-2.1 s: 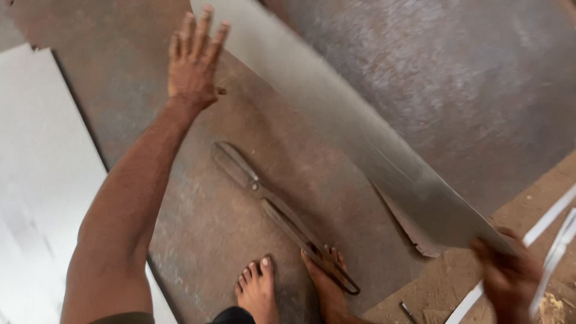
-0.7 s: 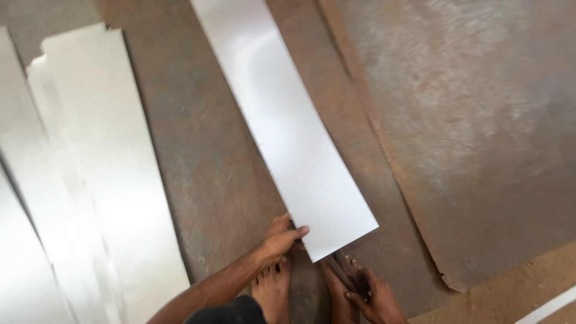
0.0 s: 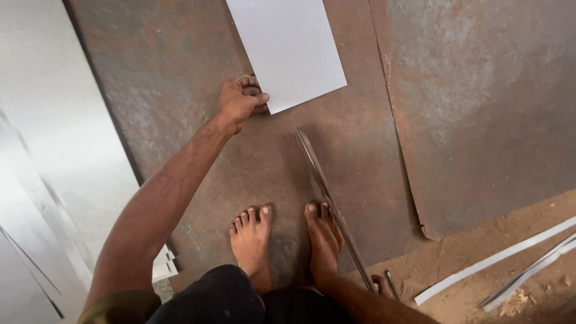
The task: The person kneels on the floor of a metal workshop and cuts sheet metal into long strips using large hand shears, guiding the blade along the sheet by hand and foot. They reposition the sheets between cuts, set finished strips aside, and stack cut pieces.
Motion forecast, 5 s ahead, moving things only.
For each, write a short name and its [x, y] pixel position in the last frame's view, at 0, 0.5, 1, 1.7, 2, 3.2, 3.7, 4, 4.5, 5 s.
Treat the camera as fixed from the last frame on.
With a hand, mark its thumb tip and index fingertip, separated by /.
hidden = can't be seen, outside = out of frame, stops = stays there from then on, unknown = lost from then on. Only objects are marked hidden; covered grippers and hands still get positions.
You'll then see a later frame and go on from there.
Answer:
large metal hand shears: [335, 212] [318, 192] [317, 194] [314, 194] [317, 194] [310, 184] [308, 177] [302, 153] [301, 150] [291, 126]
long narrow metal panel: [286, 45] [306, 85] [311, 97] [302, 91] [308, 102] [305, 93] [306, 101] [316, 101] [310, 90] [313, 94]
left hand: [267, 95]/[265, 86] [280, 116]/[279, 104] [280, 118]/[277, 108] [282, 122]/[281, 119] [297, 149]/[296, 143] [289, 133]/[288, 130] [287, 137]/[286, 138] [292, 136]/[292, 133] [297, 140]/[296, 137] [304, 153]/[304, 152]
right hand: [309, 223]/[322, 213] [356, 292]/[350, 282] [351, 283]/[351, 281] [349, 280]/[354, 287] [354, 281]/[354, 270] [348, 260]/[354, 271] [346, 254]/[355, 266] [351, 242]/[349, 236] [344, 228]/[347, 229] [336, 222]/[340, 213]

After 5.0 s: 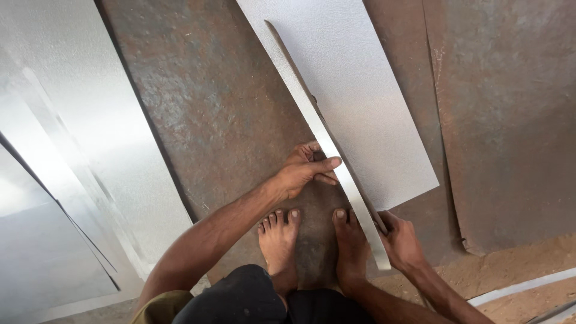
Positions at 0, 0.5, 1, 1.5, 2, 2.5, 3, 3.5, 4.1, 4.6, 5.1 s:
large metal hand shears: [324, 121] [306, 84] [308, 89] [327, 137] [350, 173] [344, 168] [332, 146] [320, 119] [313, 128] [304, 158] [304, 158]
long narrow metal panel: [351, 95] [352, 81] [352, 86] [350, 114] [350, 113] [354, 126] [360, 134] [364, 141] [370, 144] [370, 145] [381, 167]
thin metal offcut strip: [328, 151] [321, 139] [325, 154] [287, 202] [332, 212] [345, 220] [353, 219] [359, 227] [282, 146] [176, 124] [556, 127]
left hand: [338, 160]/[337, 157] [340, 166]/[343, 161] [329, 155]/[338, 150] [269, 218]/[293, 218] [333, 158]/[334, 160] [346, 187]/[347, 186] [352, 205]/[353, 205] [357, 223]/[361, 219] [285, 150]/[289, 148] [179, 90]/[177, 81] outside
right hand: [368, 227]/[373, 217] [355, 190]/[363, 170] [346, 175]/[356, 180] [367, 222]/[376, 226] [387, 249]/[395, 258] [381, 244]/[385, 252] [373, 231]/[374, 225] [374, 214]/[379, 202] [355, 216]/[370, 215] [396, 204]/[435, 173] [387, 208]/[439, 173]

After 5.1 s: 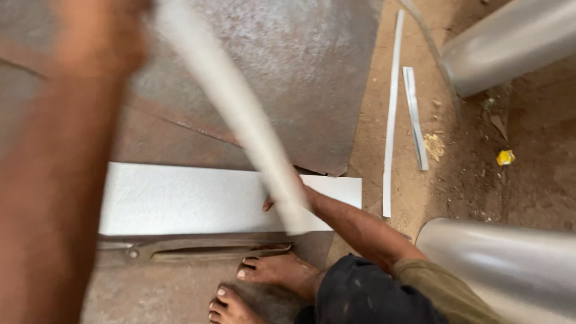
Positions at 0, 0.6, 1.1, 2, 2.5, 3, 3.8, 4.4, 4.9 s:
large metal hand shears: [180, 252] [180, 252] [180, 252] [139, 251] [135, 263] stops
long narrow metal panel: [220, 200] [191, 205] [10, 267] outside outside stops
thin metal offcut strip: [229, 103] [415, 22] hidden hidden hidden hidden hidden hidden hidden
left hand: outside [245, 265]/[241, 247] outside outside outside outside outside outside outside
right hand: [261, 214]/[260, 165] [242, 173]/[246, 173] [2, 220]/outside [232, 231]/[225, 202] [212, 153]/[199, 138] [64, 242]/[41, 238] outside outside outside/[5, 282]

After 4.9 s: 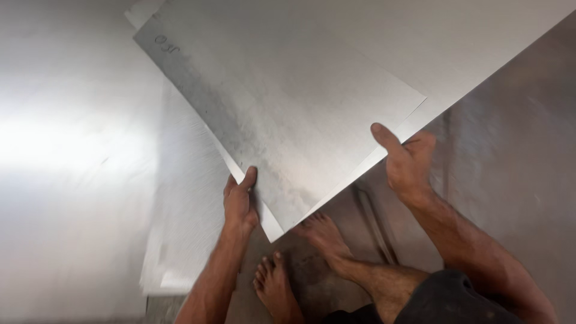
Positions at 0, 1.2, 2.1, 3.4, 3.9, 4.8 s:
large metal hand shears: [371, 221] [371, 221] [371, 221] [371, 221] [371, 221] [398, 232]
bunch of metal sheets: [315, 90] outside stops
large shiny metal sheet: [72, 153] [72, 153] [73, 216] [182, 120] [451, 113] [533, 137]
left hand: [253, 171]/[249, 164] [268, 160]/[267, 152] [97, 318]/outside [159, 292]/[166, 289] [337, 168]/[330, 177] [383, 183]/[377, 185]
right hand: [377, 130]/[393, 161] [416, 97]/[417, 99] [163, 191]/[138, 170] [265, 139]/[276, 159] [527, 173]/[515, 180] [381, 283]/[401, 266]

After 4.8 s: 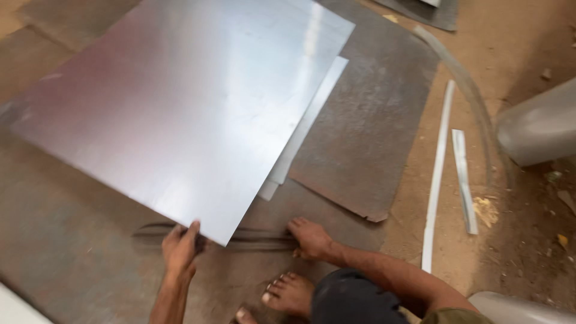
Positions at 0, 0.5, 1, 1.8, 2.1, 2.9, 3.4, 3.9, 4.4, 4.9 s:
large metal hand shears: [236, 238] [265, 244] hidden hidden hidden hidden [170, 246] stops
large shiny metal sheet: [193, 103] [214, 99] [202, 111] stops
left hand: [196, 221]/[199, 224] [212, 239]/[206, 244] [151, 196]/[147, 191] [84, 112]/[75, 108] [67, 150]/[54, 146] [49, 154]/[38, 155] [34, 137]/[3, 130] outside outside outside
right hand: [294, 257]/[289, 230] [291, 259]/[286, 240] [278, 237]/[272, 228] [77, 53]/[81, 26] [148, 101]/[154, 83] [174, 64]/[179, 47] [164, 55]/[178, 42] outside outside [149, 33]/outside

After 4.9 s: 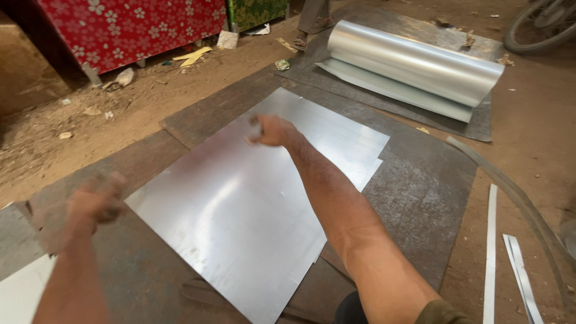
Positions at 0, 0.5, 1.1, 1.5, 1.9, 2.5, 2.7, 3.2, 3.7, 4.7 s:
large metal hand shears: [212, 299] [212, 299] [212, 299] [212, 299] [212, 299] [212, 299] [212, 299] [212, 299] [275, 318] outside
large shiny metal sheet: [261, 198] [261, 198] [261, 198] [261, 198] [261, 198] [261, 198] [261, 198] [261, 198] [268, 207] [256, 249]
left hand: [115, 165]/[110, 173] [143, 218]/[120, 209] [151, 228]/[139, 225] [150, 226]/[135, 216] [141, 225]/[124, 217] [114, 240]/[102, 232] [112, 241]/[101, 230] [155, 252]/[154, 244] outside outside
right hand: [238, 142]/[245, 119] [251, 152]/[257, 139] [252, 158]/[256, 147] [236, 161]/[239, 148] [243, 164]/[246, 151] [207, 137]/[199, 128] [196, 151]/[174, 142] [316, 311]/[306, 290] outside outside

